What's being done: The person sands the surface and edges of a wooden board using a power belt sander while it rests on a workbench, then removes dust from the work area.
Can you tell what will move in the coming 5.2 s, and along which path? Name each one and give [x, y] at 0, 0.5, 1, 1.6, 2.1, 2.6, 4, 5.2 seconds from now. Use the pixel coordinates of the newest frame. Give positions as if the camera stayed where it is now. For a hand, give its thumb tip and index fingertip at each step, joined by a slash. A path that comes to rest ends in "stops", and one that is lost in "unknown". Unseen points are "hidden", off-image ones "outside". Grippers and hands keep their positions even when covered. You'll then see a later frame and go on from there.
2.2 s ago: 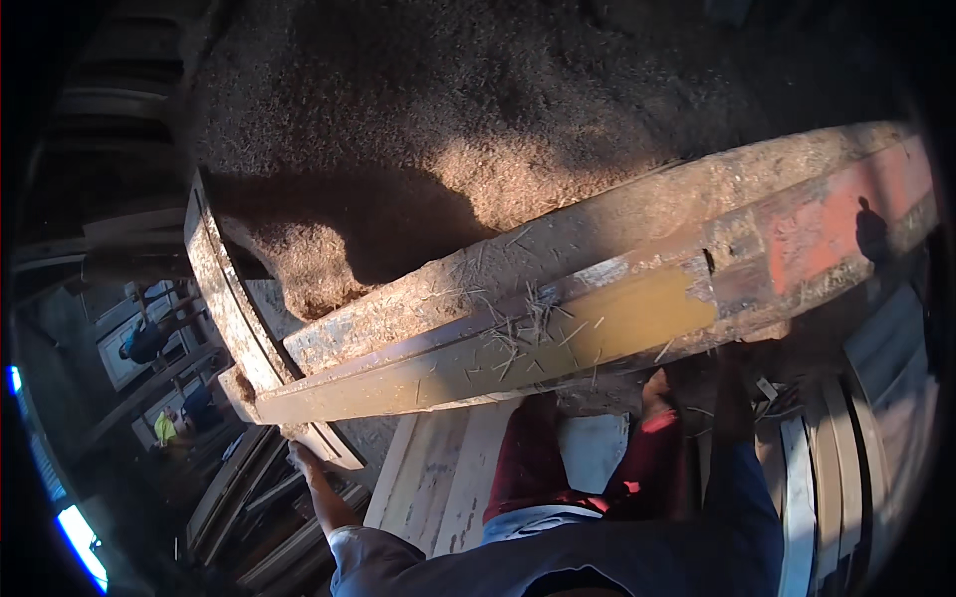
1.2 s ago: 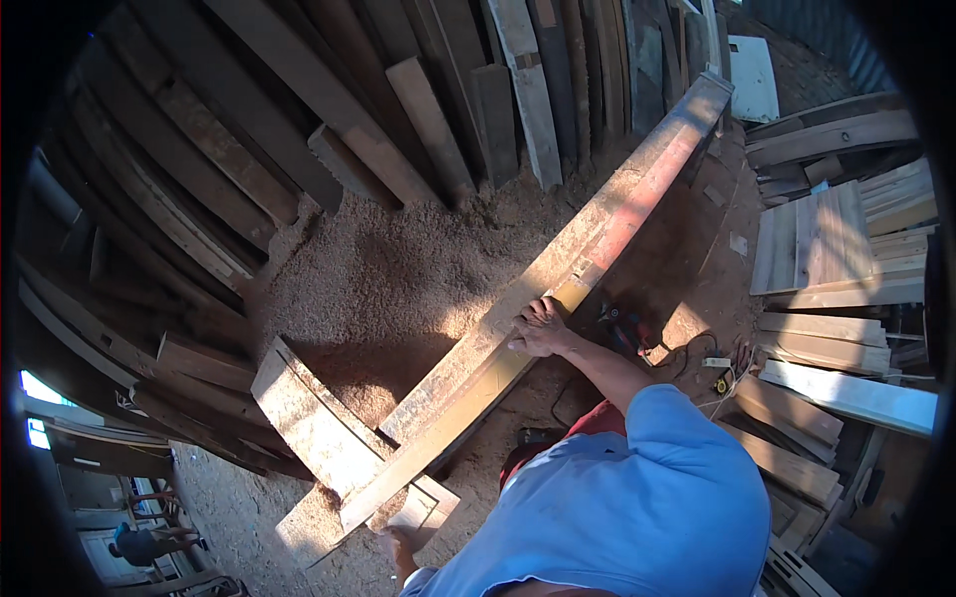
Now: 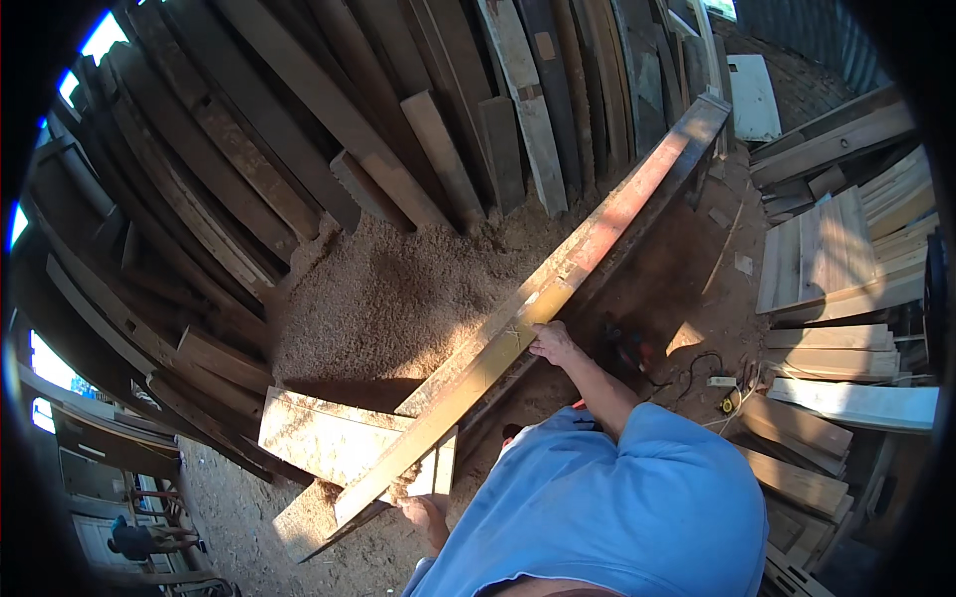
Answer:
pale wide wooden board: [358, 445] [383, 448] [396, 427] [403, 440] [500, 402] [551, 407] [513, 433] [496, 454]
long yellow and red wooden beam: [520, 328] [514, 326] [510, 353] stops
left hand: [398, 502]/[406, 498] [441, 495]/[449, 488] [426, 470]/[438, 471] [447, 471]/[450, 471] [483, 432]/[493, 442] [516, 446]/[520, 448] [465, 477]/[472, 479] [441, 498]/[443, 486]
right hand: [528, 323]/[527, 326] [520, 325]/[519, 326] [532, 410]/[537, 411] [518, 429]/[517, 426] [616, 323]/[611, 329] [638, 291]/[637, 302] [600, 319]/[597, 329] [569, 345]/[576, 348]

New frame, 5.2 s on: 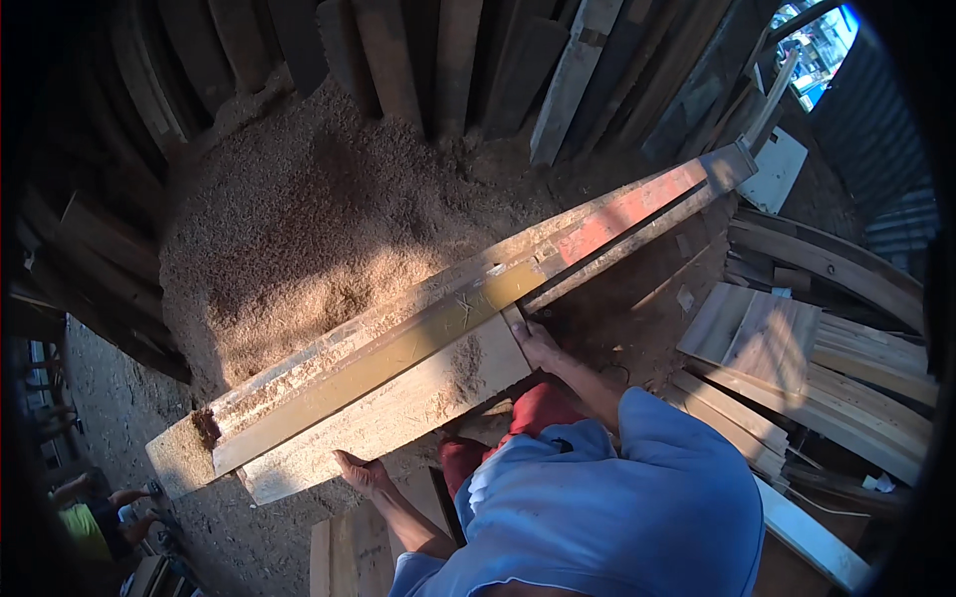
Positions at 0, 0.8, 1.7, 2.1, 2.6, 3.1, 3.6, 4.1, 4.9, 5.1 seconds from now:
long yellow and red wooden beam: [471, 309] [480, 325] [477, 312] [477, 318] [474, 310] [438, 326] [443, 325] [443, 325] [455, 322] [454, 328]
left hand: [329, 452]/[331, 437] [312, 455]/[317, 436] [313, 459]/[317, 441] [307, 456]/[313, 437] [306, 465]/[311, 451] [320, 512]/[331, 485] [285, 476]/[291, 457] [277, 482]/[289, 465] [295, 472]/[284, 484] [303, 482]/[285, 492]
right hand: [511, 323]/[513, 325] [520, 273]/[527, 272] [513, 252]/[522, 249] [515, 264]/[525, 262] [515, 253]/[520, 242] [530, 242]/[533, 234] [587, 280]/[594, 275] [531, 342]/[544, 309] [500, 273]/[507, 250] [501, 277]/[505, 254]

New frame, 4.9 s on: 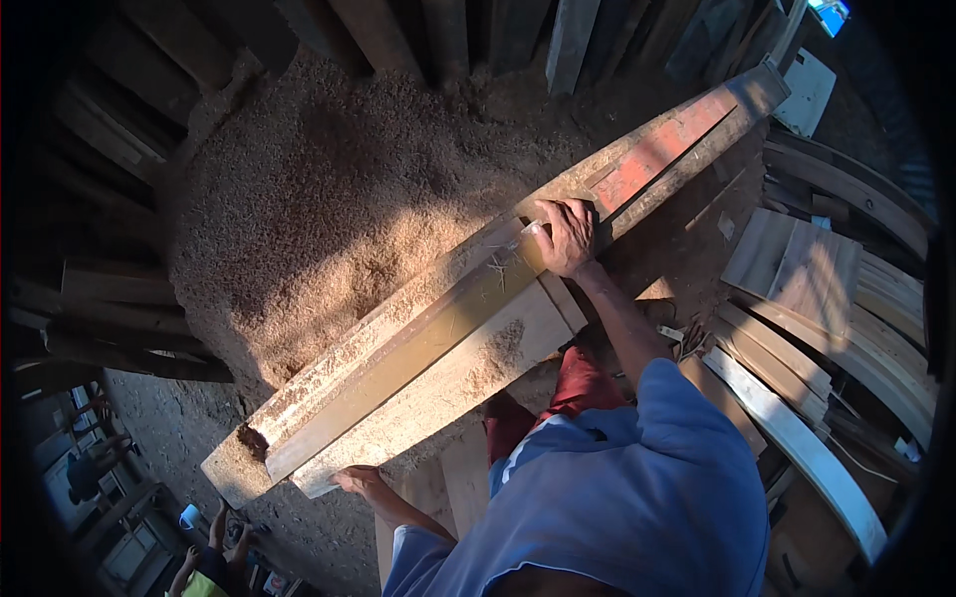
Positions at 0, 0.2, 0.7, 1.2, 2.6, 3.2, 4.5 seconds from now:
pale wide wooden board: [426, 373] [428, 380] [342, 461] stops
long yellow and red wooden beam: [493, 284] [493, 289] [485, 274] [505, 300] [334, 462] stops
red electric planer/sander: hidden hidden [599, 301] hidden [489, 414] [386, 526] [364, 502]
left hand: [350, 457]/[340, 470] [359, 465]/[343, 479] [370, 395]/[325, 401] [470, 337]/[416, 313] [325, 473]/[306, 479] [429, 501]/[432, 492] [423, 445]/[414, 459]
right hand: [535, 229]/[540, 202] [537, 232]/[538, 206] [628, 266]/[631, 261] [609, 308]/[618, 302] [511, 399]/[503, 387] [401, 518]/[407, 497] [403, 486]/[370, 475]

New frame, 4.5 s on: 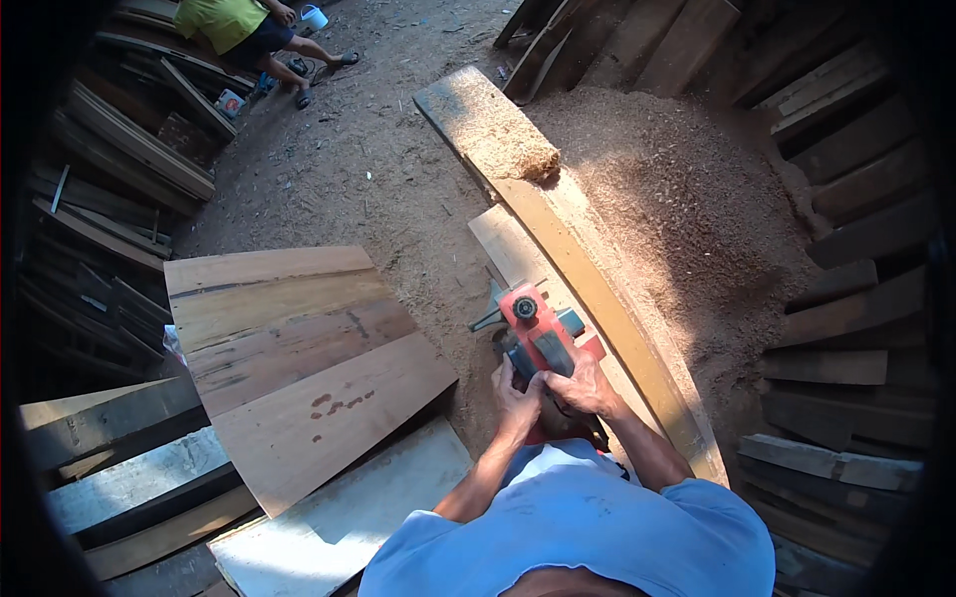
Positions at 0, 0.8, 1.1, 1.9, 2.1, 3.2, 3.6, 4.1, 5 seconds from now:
red electric planer/sander: [541, 337] [508, 281] [553, 356] [522, 300] [561, 366] [527, 311] [542, 343] [485, 251] [503, 274]
left hand: [543, 374]/[508, 354] [505, 313]/[493, 299] [549, 390]/[516, 369] [513, 326]/[501, 314] [555, 394]/[531, 377] [523, 337]/[509, 322] [537, 373]/[510, 357] [478, 267]/[471, 259] [497, 303]/[488, 292]
right hand: [547, 377]/[544, 332] [506, 315]/[510, 280] [557, 396]/[557, 372] [518, 333]/[520, 306] [564, 404]/[564, 379] [528, 343]/[528, 321] [544, 378]/[545, 355] [479, 265]/[482, 253] [499, 307]/[505, 286]

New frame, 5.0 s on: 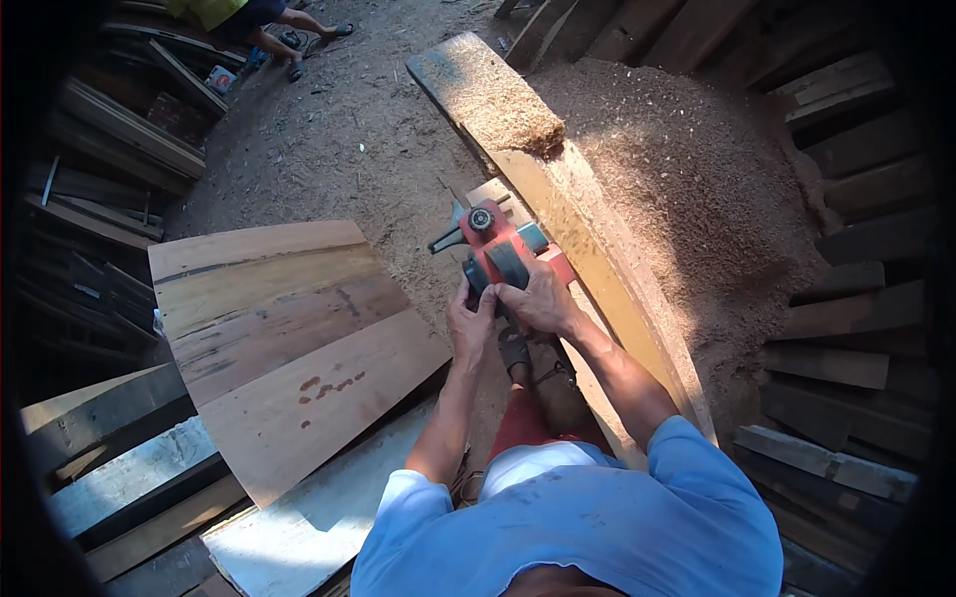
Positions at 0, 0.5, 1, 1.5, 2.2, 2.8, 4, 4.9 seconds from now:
red electric planer/sander: [500, 254] [523, 290] [576, 384] [501, 251] [583, 394] [522, 280] [538, 328] [596, 422]
left hand: [493, 283]/[483, 271] [516, 321]/[502, 305] [570, 415]/[539, 395] [490, 276]/[482, 263] [578, 427]/[546, 405] [510, 302]/[501, 288] [526, 354]/[500, 337] [586, 450]/[569, 432]
right hand: [495, 289]/[502, 266] [519, 332]/[527, 289] [579, 428]/[585, 412] [496, 286]/[497, 268] [586, 437]/[588, 411] [521, 312]/[522, 296] [536, 369]/[541, 343] [599, 467]/[605, 447]

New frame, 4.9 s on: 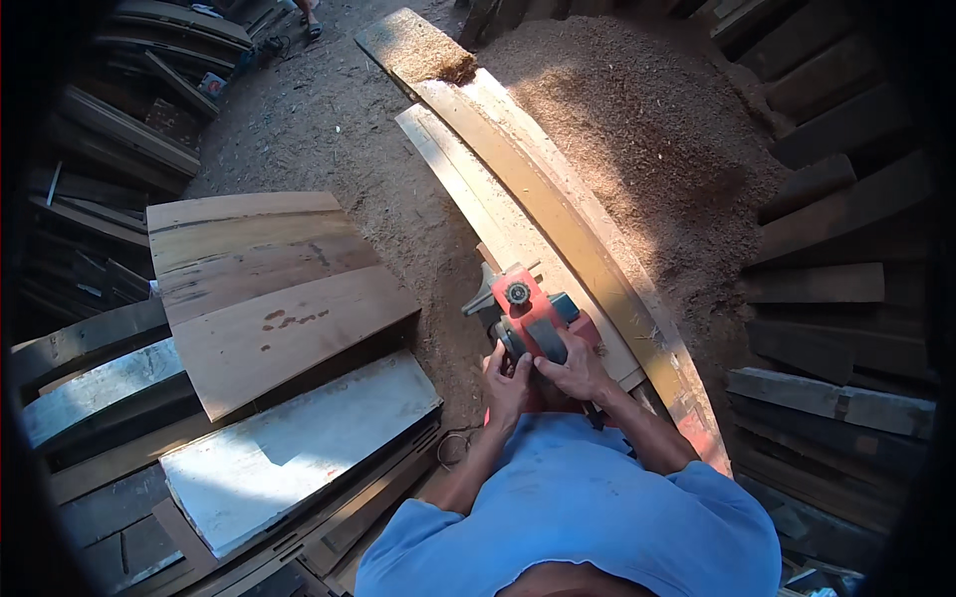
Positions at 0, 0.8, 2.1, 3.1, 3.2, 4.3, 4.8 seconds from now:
red electric planer/sander: [533, 319] [428, 159] [487, 248] [553, 353] [549, 349] [440, 178] [558, 366]
left hand: [528, 356]/[511, 340] [415, 180]/[418, 178] [482, 277]/[462, 267] [547, 386]/[526, 368] [544, 380]/[524, 363] [430, 199]/[430, 195] [551, 394]/[532, 377]
right hand: [536, 363]/[545, 345] [416, 176]/[419, 173] [479, 277]/[492, 266] [554, 394]/[563, 379] [550, 390]/[560, 374] [430, 194]/[437, 196] [561, 404]/[564, 382]

